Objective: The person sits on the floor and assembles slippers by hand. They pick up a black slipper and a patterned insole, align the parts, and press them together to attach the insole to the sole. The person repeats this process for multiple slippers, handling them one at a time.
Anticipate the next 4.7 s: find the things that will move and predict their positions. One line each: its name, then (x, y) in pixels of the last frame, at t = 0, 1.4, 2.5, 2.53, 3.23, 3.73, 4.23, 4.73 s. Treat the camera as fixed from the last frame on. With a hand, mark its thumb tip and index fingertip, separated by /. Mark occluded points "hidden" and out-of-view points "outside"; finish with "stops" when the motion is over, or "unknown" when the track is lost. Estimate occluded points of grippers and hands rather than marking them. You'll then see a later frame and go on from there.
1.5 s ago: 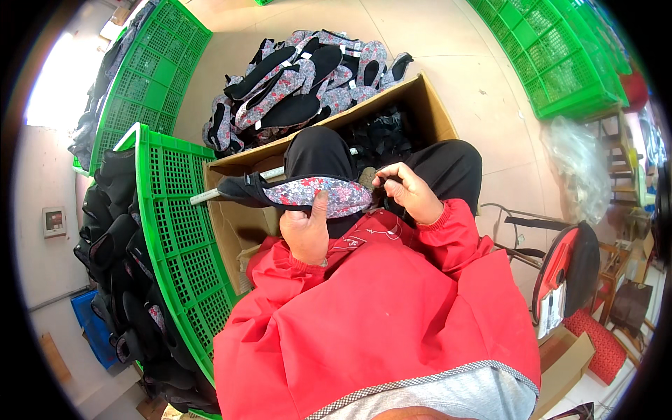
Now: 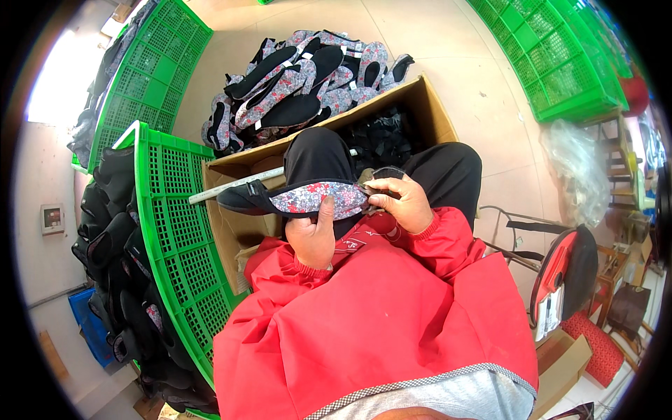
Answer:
black slipper with floral insole: (299, 199) (301, 199) (301, 185) (301, 184) (254, 186) (239, 187) (336, 140) (412, 180)
thread snips with green cord: (372, 188) (385, 175) (388, 175) (385, 175) (388, 168) (368, 179) (415, 193) (464, 210)
left hand: (329, 199)/(324, 196) (330, 200)/(325, 197) (281, 178)/(288, 171) (281, 177)/(289, 171) (237, 186)/(244, 174) (219, 193)/(223, 177) (370, 176)/(359, 159) (415, 179)/(420, 168)
right hand: (372, 199)/(368, 188) (375, 186)/(374, 175) (372, 173)/(365, 177) (371, 173)/(363, 175) (372, 164)/(370, 175) (351, 182)/(345, 179) (397, 184)/(393, 145) (444, 210)/(448, 184)

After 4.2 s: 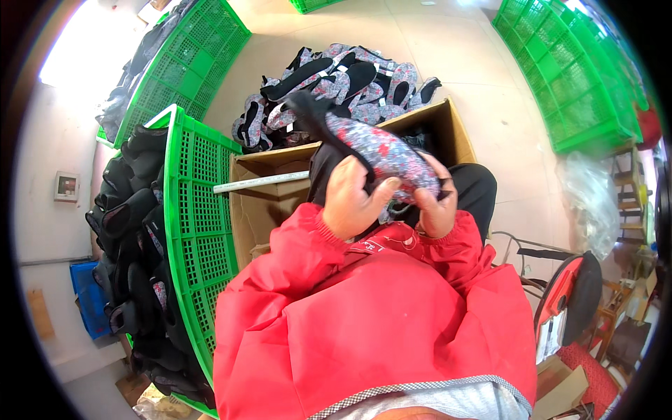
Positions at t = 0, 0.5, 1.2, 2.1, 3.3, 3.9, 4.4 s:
black slipper with floral insole: (368, 145) (431, 192) (450, 169) (457, 165) (432, 180) (410, 191) (369, 193)
thread snips with green cord: (433, 204) (477, 224) (497, 210) (496, 211) (476, 208) hidden hidden
left hand: (395, 181)/(386, 165) (434, 191)/(440, 181) (366, 175)/(375, 164) (386, 162)/(412, 153) (423, 194)/(423, 185) (403, 193)/(402, 192) (353, 196)/(350, 199)
right hand: (418, 190)/(417, 156) (458, 222)/(464, 199) (486, 198)/(485, 192) (488, 199)/(484, 194) (460, 201)/(461, 194) (426, 209)/(431, 196) (369, 224)/(375, 206)

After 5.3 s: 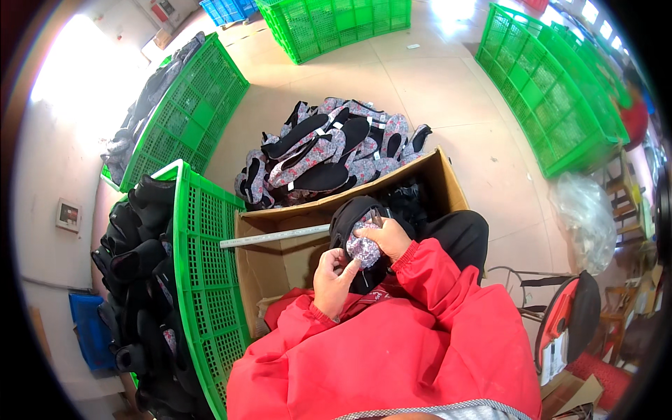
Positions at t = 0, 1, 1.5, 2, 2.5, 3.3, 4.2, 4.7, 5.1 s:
black slipper with floral insole: (364, 241) (365, 232) (363, 239) (360, 254) (354, 254) (344, 249) (339, 275) (345, 277) (358, 270)
thread snips with green cord: (376, 220) (370, 229) (405, 215) (393, 226) (374, 239) (360, 247) (387, 257) (410, 253) (431, 249)
left hand: (353, 260)/(346, 254) (358, 265)/(350, 264) (334, 250)/(328, 251) (337, 258)/(342, 245) (343, 250)/(341, 239) (322, 233)/(325, 223) (304, 235)/(302, 220) (290, 240)/(297, 234) (312, 263)/(310, 246)
right hand: (357, 231)/(357, 229) (354, 231)/(359, 230) (390, 224)/(392, 211) (369, 239)/(378, 235) (357, 250)/(367, 246) (349, 259)/(360, 254) (372, 265)/(374, 257) (394, 267)/(390, 266) (420, 244)/(417, 239)

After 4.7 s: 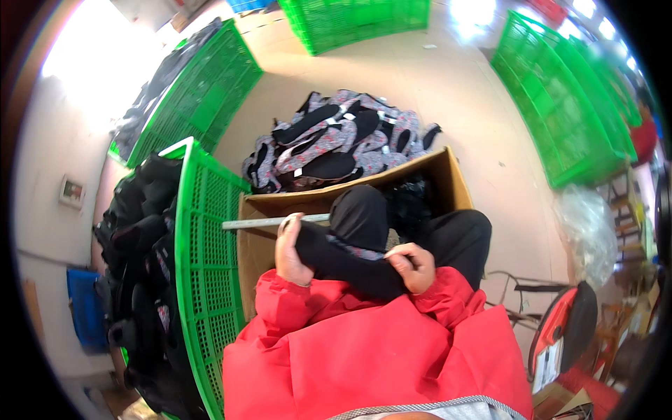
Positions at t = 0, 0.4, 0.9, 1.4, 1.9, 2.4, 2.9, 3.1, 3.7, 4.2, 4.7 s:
black slipper with floral insole: (346, 262) (361, 258) (117, 232) hidden hidden hidden hidden hidden hidden hidden hidden
thread snips with green cord: (414, 245) (435, 243) (460, 223) (472, 225) (472, 236) (475, 248) (454, 245) (448, 247) (482, 245) (483, 275) (486, 263)
left hand: (296, 221)/(303, 216) (315, 246)/(315, 230) (132, 268)/(121, 274) (134, 272)/(131, 273) (176, 219)/(171, 212) (326, 213)/(329, 207) (285, 239)/(286, 235) (287, 239)/(289, 235) (325, 235)/(326, 229) (370, 254)/(377, 238) (369, 259)/(370, 257)
right hand: (397, 257)/(393, 256) (424, 237)/(421, 232) (454, 213)/(452, 206) (452, 220)/(450, 213) (460, 231)/(459, 223) (462, 243)/(463, 233) (439, 243)/(438, 233) (433, 245)/(432, 236) (473, 243)/(470, 232) (474, 272)/(474, 264) (478, 262)/(479, 253)

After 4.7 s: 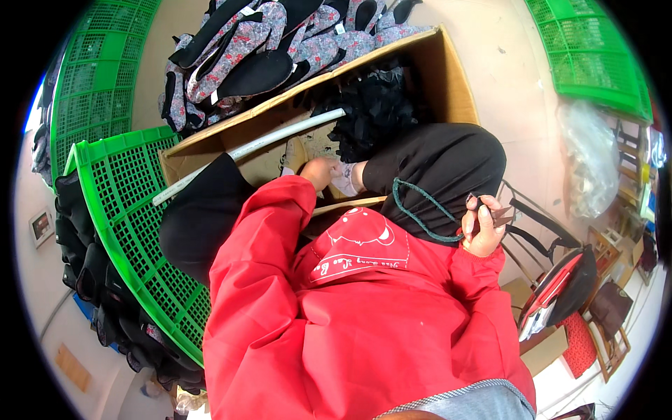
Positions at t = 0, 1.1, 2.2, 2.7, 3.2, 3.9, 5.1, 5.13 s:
thread snips with green cord: (496, 214) (497, 216) (495, 215) (495, 215) (496, 213) (494, 213) (457, 203) (455, 203)
left hand: (336, 173)/(337, 170) (322, 152)/(324, 139) (331, 170)/(332, 162) (345, 141)/(348, 136) (349, 146)/(345, 149) (361, 157)/(352, 155) unknown
right hand: (484, 210)/(486, 197) (485, 210)/(487, 196) (484, 208)/(486, 195) (484, 208)/(485, 196) (484, 207)/(485, 194) (482, 207)/(484, 195) (444, 204)/(434, 189) (441, 205)/(431, 189)

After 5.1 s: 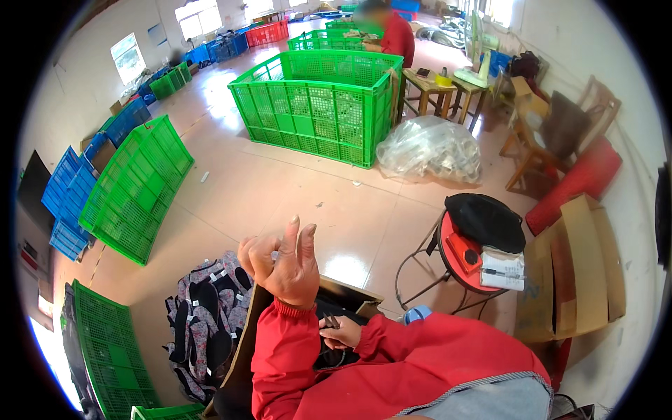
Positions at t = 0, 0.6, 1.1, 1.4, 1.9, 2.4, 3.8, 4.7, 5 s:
thread snips with green cord: (331, 323) (335, 319) (334, 318) (334, 318) (334, 319) (332, 329) (328, 345) (338, 326) (338, 321)
left hand: (310, 228)/(296, 219) (314, 214)/(300, 204) (313, 213)/(299, 203) (313, 215)/(305, 208) (296, 226)/(292, 225) (240, 370)/(235, 361) (332, 413)/(326, 408) (301, 393)/(299, 398) (292, 399)/(284, 394)
right hand: (322, 332)/(313, 332) (326, 327)/(317, 326) (326, 327)/(318, 326) (326, 327)/(318, 326) (325, 327)/(316, 327) (324, 338)/(316, 342) (322, 347)/(314, 345) (329, 332)/(322, 327) (331, 326)/(324, 321)

